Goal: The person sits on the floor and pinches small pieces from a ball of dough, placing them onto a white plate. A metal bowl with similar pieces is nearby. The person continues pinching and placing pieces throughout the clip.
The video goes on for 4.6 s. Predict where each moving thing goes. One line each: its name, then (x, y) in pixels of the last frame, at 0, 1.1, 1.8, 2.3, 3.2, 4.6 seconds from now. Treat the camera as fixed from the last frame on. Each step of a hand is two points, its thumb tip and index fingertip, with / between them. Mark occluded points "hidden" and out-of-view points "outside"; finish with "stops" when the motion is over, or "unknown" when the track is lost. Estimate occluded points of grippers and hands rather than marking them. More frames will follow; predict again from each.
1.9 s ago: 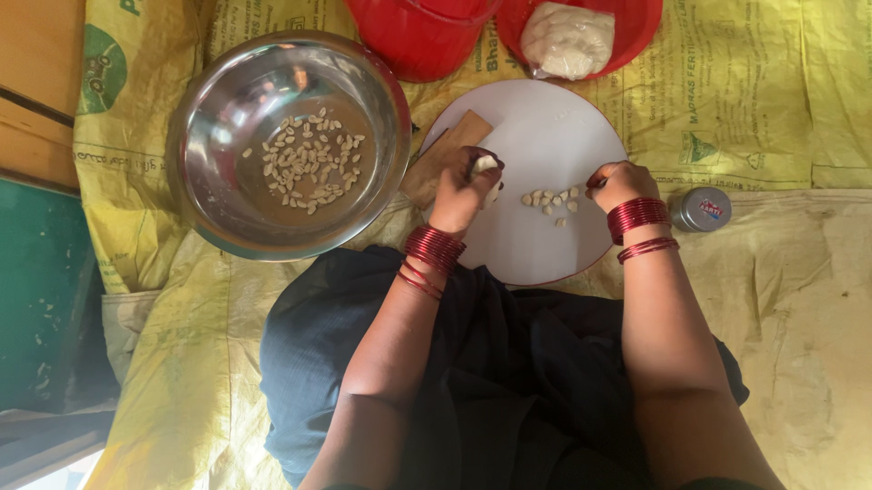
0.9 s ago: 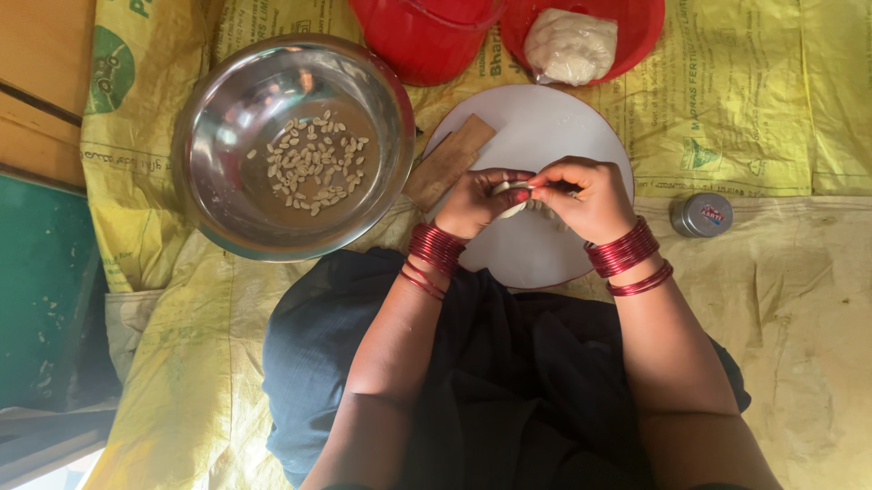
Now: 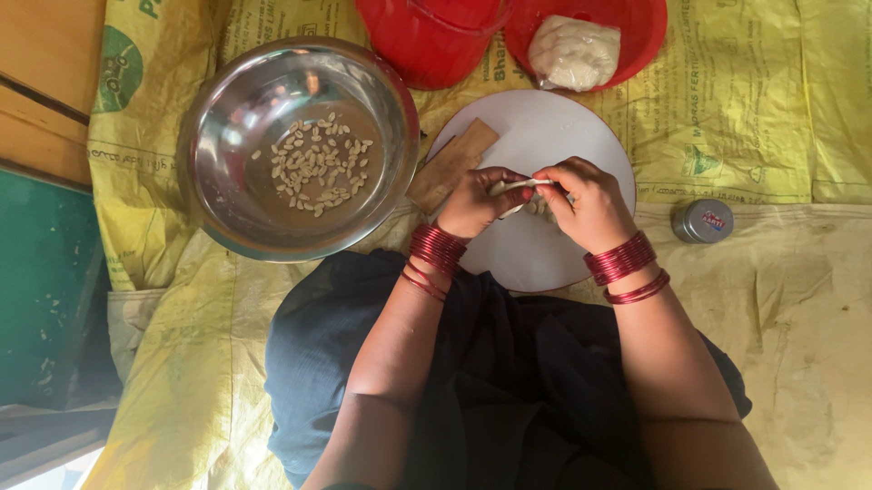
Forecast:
left hand: (530, 195)/(530, 187) (529, 199)/(523, 187) (530, 208)/(529, 167) (530, 204)/(531, 189) (523, 193)/(527, 199) (527, 215)/(524, 199)
right hand: (540, 186)/(540, 176) (595, 156)/(593, 154) (560, 197)/(552, 175) (537, 190)/(537, 180) (535, 196)/(534, 184) (596, 170)/(596, 169)

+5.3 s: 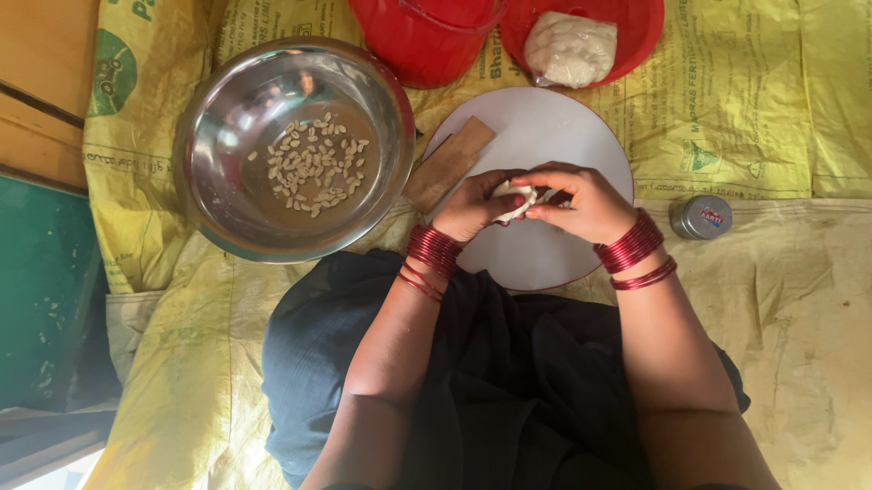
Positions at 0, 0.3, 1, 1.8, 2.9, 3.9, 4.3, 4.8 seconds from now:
hand-sized lump of white dough: (515, 199) (507, 195) (509, 204) (502, 191) (503, 188) (514, 181) (512, 188) (510, 179)
left hand: (521, 200)/(529, 181) (519, 197)/(527, 188) (513, 188)/(525, 194) (515, 192)/(522, 184) (517, 193)/(522, 180) (524, 189)/(524, 166) (516, 185)/(519, 186) (516, 184)/(514, 169)
right hand: (529, 214)/(517, 185) (530, 191)/(526, 180) (530, 198)/(524, 178) (534, 177)/(525, 174) (562, 167)/(571, 163) (533, 172)/(532, 166) (528, 201)/(519, 175) (530, 174)/(530, 170)

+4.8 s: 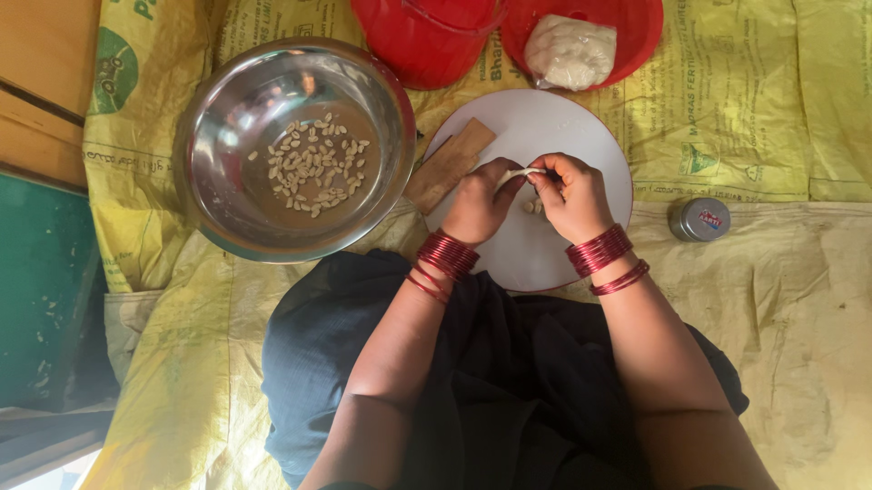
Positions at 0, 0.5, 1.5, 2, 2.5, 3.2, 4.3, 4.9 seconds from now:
hand-sized lump of white dough: (512, 178) (540, 207) (503, 182) (513, 197) (521, 185) (508, 193) (493, 173) (501, 188)
left hand: (518, 183)/(517, 168) (545, 214)/(546, 201) (518, 186)/(521, 172) (520, 188)/(529, 181) (528, 192)/(536, 170) (514, 182)/(520, 179) (505, 172)/(506, 165) (491, 162)/(511, 165)
right hand: (532, 173)/(533, 169) (563, 153)/(558, 149) (569, 168)/(563, 158) (528, 199)/(526, 180) (546, 174)/(544, 170) (526, 191)/(529, 175) (587, 151)/(586, 141) (543, 177)/(542, 158)

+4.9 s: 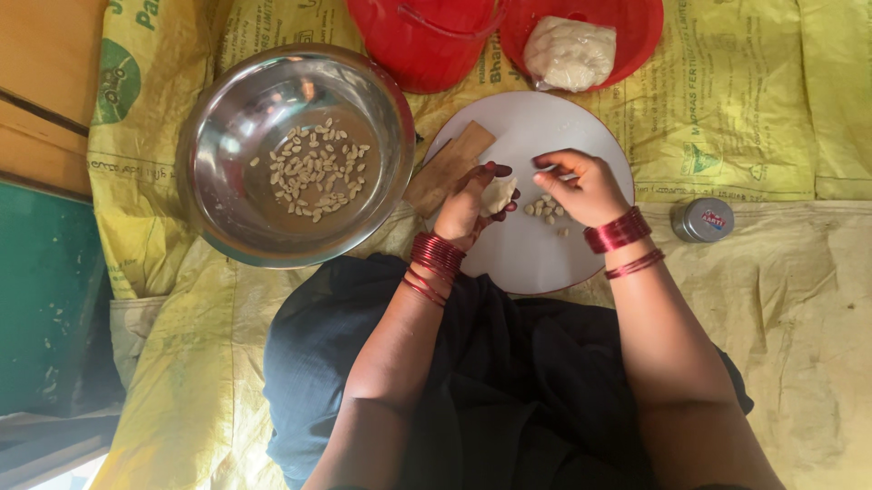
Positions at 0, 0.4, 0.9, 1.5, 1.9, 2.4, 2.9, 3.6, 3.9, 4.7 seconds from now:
hand-sized lump of white dough: (497, 195) (501, 188) (517, 186) (528, 208) (517, 195) (501, 186) (488, 184) (490, 189) (473, 198) (489, 202)
small pinched dough piece: hidden hidden hidden (537, 171) (562, 158) (554, 177) stops
left hand: (487, 170)/(507, 172) (517, 183)/(521, 185) (524, 194)/(511, 163) (539, 213)/(537, 175) (530, 198)/(532, 178) (515, 192)/(515, 181) (516, 192)/(509, 180) (512, 189)/(510, 200) (481, 181)/(487, 183) (470, 161)/(514, 168)
right hand: (539, 183)/(537, 165) (518, 195)/(517, 184) (528, 179)/(527, 174) (541, 169)/(542, 166) (579, 156)/(575, 151) (583, 153)/(589, 145) (549, 176)/(547, 158) (520, 200)/(520, 184) (574, 153)/(565, 160) (537, 184)/(533, 167)

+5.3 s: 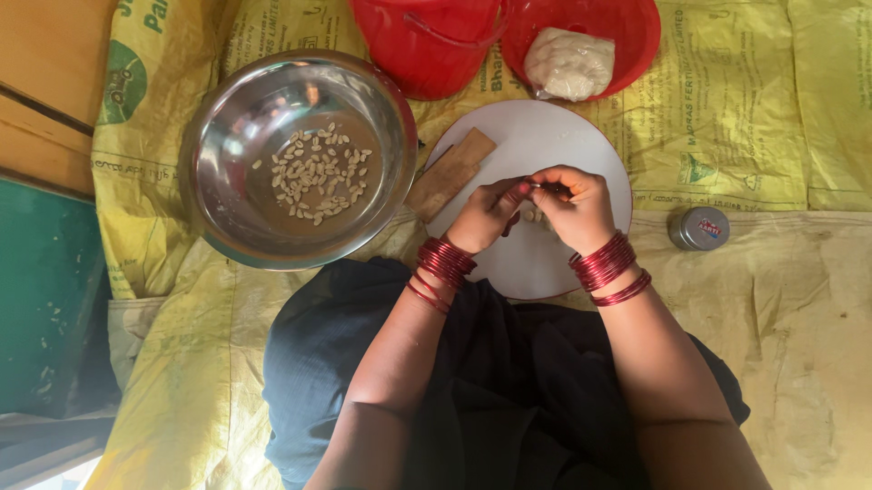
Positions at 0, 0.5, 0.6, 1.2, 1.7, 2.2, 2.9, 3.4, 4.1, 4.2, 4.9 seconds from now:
hand-sized lump of white dough: (518, 195) (526, 190) (527, 191) (493, 186) (508, 200) (509, 225) (505, 222) (519, 194) (498, 192) (493, 195) (518, 214)
left hand: (524, 187)/(536, 189) (526, 202)/(525, 188) (527, 204)/(528, 187) (492, 181)/(501, 180) (509, 190)/(519, 190) (520, 207)/(531, 202) (516, 201)/(528, 213) (522, 203)/(526, 192) (496, 186)/(507, 178) (489, 184)/(502, 180) (520, 198)/(531, 202)
right hand: (532, 190)/(532, 183) (545, 177)/(547, 168) (552, 175)/(552, 165) (613, 157)/(609, 149) (571, 176)/(576, 171) (527, 218)/(520, 199) (525, 208)/(527, 195) (534, 185)/(529, 182) (578, 163)/(578, 151) (591, 156)/(591, 151) (545, 214)/(534, 186)

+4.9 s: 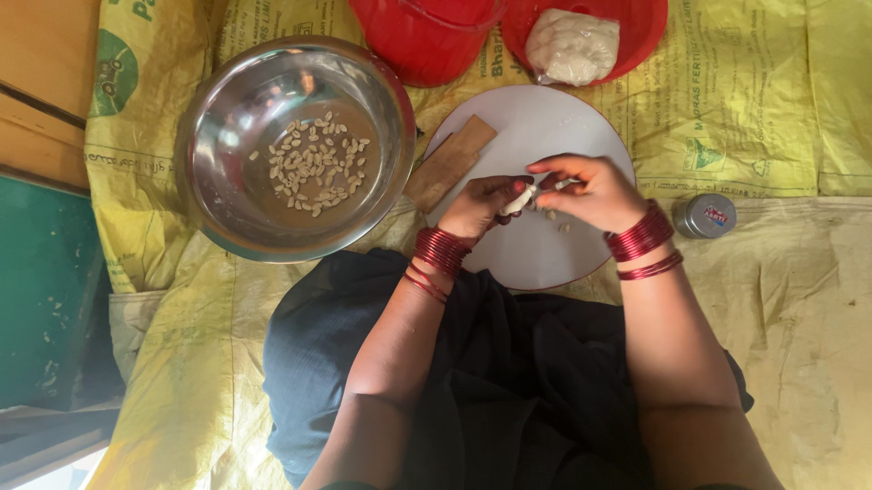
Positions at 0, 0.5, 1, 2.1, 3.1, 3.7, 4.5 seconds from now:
hand-sized lump of white dough: (516, 201) (513, 184) (517, 185) (502, 185) (518, 200) (528, 182) (519, 184)
small pinched dough piece: hidden hidden (536, 182) (589, 167) hidden hidden hidden
left hand: (519, 185)/(530, 189) (531, 190)/(531, 169) (524, 189)/(524, 176) (497, 168)/(508, 164) (519, 189)/(531, 187) (530, 192)/(537, 166) (530, 192)/(534, 183)
right hand: (544, 202)/(533, 173) (533, 180)/(531, 172) (535, 195)/(525, 174) (626, 135)/(628, 140) (529, 203)/(521, 181) (548, 176)/(546, 169) (543, 183)/(539, 173)

